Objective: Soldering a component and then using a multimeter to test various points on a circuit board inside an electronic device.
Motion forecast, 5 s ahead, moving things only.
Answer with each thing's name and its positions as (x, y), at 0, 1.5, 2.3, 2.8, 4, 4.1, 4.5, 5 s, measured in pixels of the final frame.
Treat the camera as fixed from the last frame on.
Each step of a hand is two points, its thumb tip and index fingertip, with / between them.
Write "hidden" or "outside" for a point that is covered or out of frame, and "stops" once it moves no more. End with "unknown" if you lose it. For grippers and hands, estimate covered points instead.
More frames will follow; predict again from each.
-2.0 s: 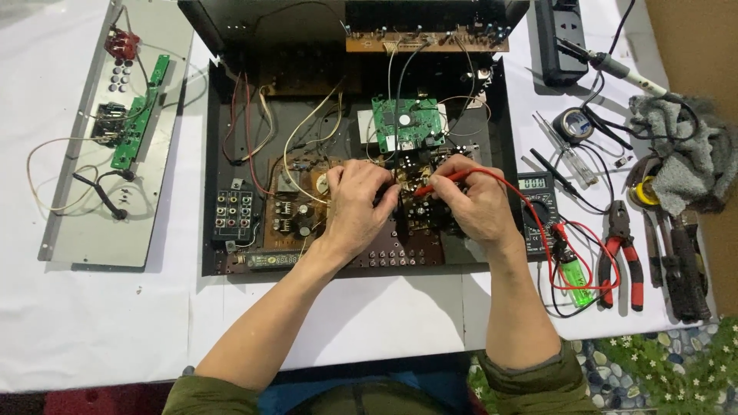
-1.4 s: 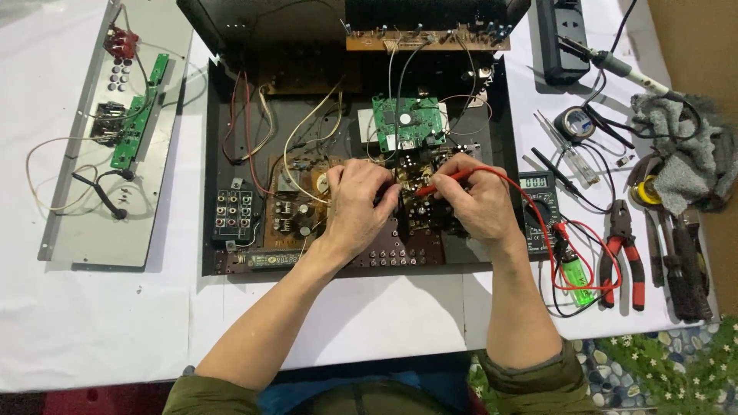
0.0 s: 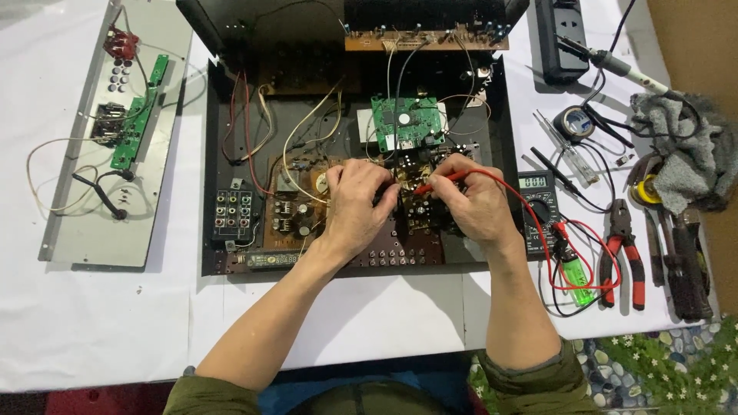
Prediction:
left hand: (398, 188)/(391, 185) (404, 200)/(403, 190) (400, 205)/(402, 200) stops

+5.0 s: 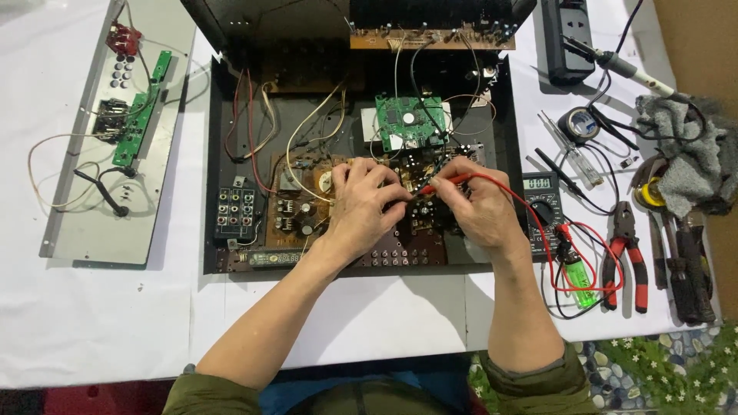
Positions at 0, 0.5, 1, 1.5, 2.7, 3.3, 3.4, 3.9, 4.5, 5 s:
red multimeter probe: (449, 183) (451, 181) (450, 180) (451, 180) (449, 181) (447, 181) (447, 181) (444, 181) (444, 182) (456, 167)
right hand: (432, 180)/(429, 187) (433, 175)/(435, 184) (433, 174)/(434, 184) (434, 174)/(434, 184) (432, 174)/(434, 186) (429, 175)/(431, 185) (428, 175)/(430, 185) (427, 172)/(430, 184) (422, 175)/(425, 184) (447, 160)/(447, 162)

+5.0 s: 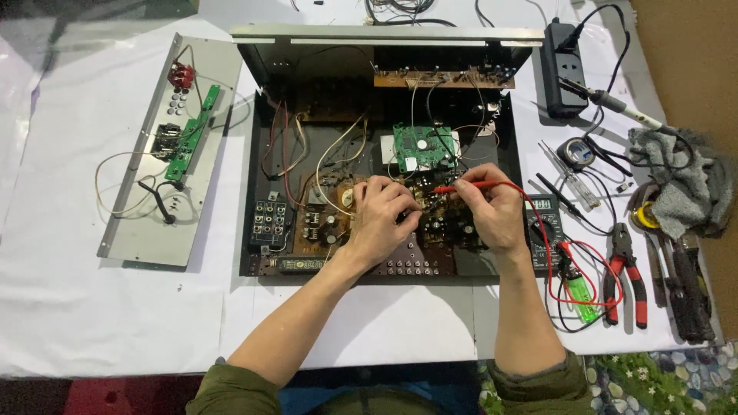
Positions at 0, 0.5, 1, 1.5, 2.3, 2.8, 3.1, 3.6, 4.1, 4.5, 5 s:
red multimeter probe: (465, 187) (458, 191) (456, 195) (467, 212) (464, 213) (465, 213) (462, 214) (461, 214) (463, 213) (468, 212) (469, 209)
left hand: (418, 213)/(416, 212) (412, 200)/(412, 200) (422, 224)/(425, 222) (422, 238)/(427, 227) (420, 239)/(430, 219) (422, 245)/(429, 218) (423, 245)/(430, 219) (423, 244)/(430, 219) (422, 243)/(430, 218) (424, 243)/(430, 219) (427, 241)/(430, 218)
right hand: (458, 180)/(457, 182) (452, 183)/(449, 188) (447, 189)/(443, 195) (460, 200)/(456, 204) (458, 203)/(453, 209) (461, 202)/(456, 209) (455, 204)/(451, 211) (453, 203)/(450, 210) (458, 201)/(452, 210) (466, 199)/(457, 207) (468, 198)/(459, 205)

